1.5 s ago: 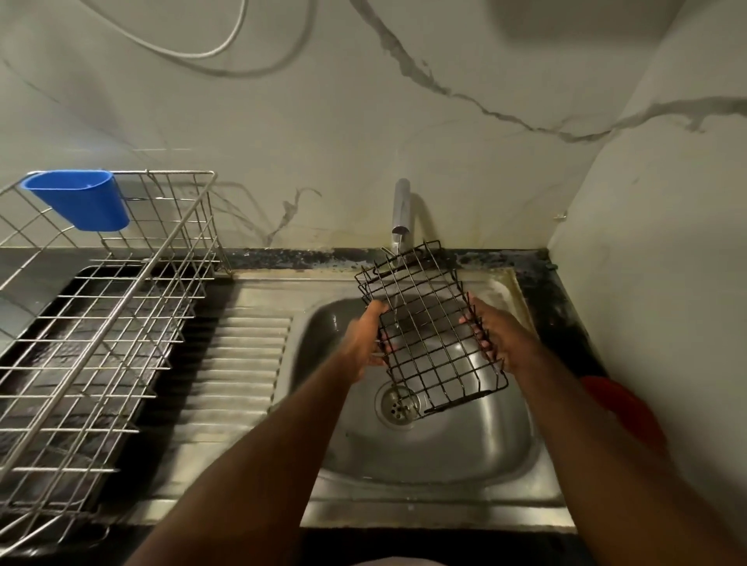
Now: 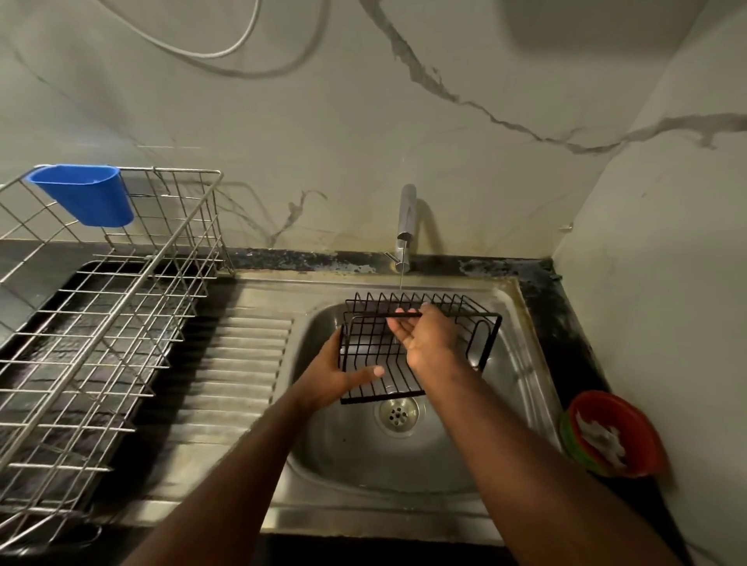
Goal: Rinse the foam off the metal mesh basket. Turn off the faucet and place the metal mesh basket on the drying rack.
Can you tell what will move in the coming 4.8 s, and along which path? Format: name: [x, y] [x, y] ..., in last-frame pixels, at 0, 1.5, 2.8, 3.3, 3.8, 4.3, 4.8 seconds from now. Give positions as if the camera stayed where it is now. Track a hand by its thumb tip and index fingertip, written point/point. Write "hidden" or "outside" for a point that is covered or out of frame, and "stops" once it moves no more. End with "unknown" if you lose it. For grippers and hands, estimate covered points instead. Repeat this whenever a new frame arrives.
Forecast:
black wire mesh basket: [417, 347] [409, 318] [410, 332] [403, 320] [400, 316] [404, 322] [405, 324]
left hand: [387, 369]/[367, 326] [352, 332]/[354, 337] [337, 336]/[345, 340] [336, 331]/[340, 332] [330, 325]/[338, 329] [333, 324]/[338, 332] [329, 311]/[327, 320]
right hand: [421, 307]/[408, 310] [396, 263]/[399, 260] [389, 252]/[395, 251] [386, 254]/[390, 255] [413, 244]/[414, 251] [465, 281]/[468, 288] [477, 299]/[474, 318]

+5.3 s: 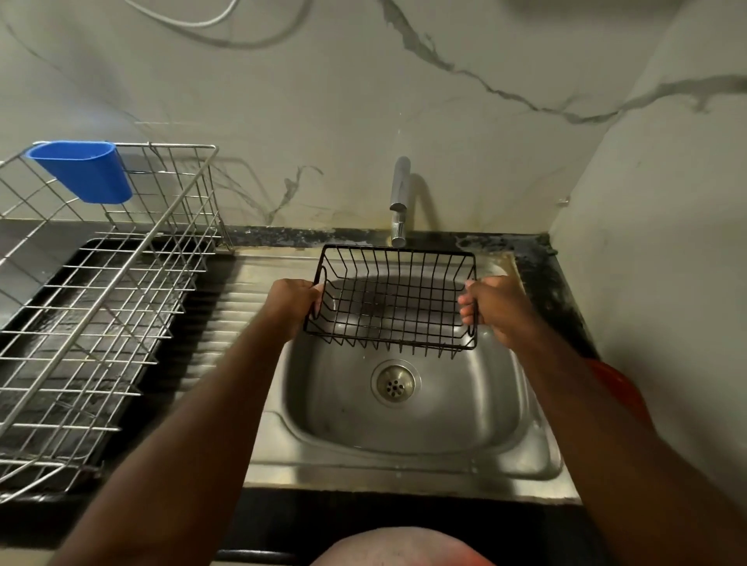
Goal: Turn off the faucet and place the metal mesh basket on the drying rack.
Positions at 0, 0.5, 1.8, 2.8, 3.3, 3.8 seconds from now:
black wire mesh basket: [394, 300] [395, 310] [401, 286] [383, 285] [341, 265] [185, 152]
left hand: [319, 290]/[318, 306] [318, 295]/[325, 314] [308, 273]/[324, 284] [287, 269]/[293, 279] [225, 264]/[240, 273] outside/[18, 181]
right hand: [468, 285]/[463, 290] [470, 290]/[463, 296] [492, 265]/[480, 283] [474, 255]/[461, 274] [434, 217]/[429, 210] [282, 66]/[281, 75]

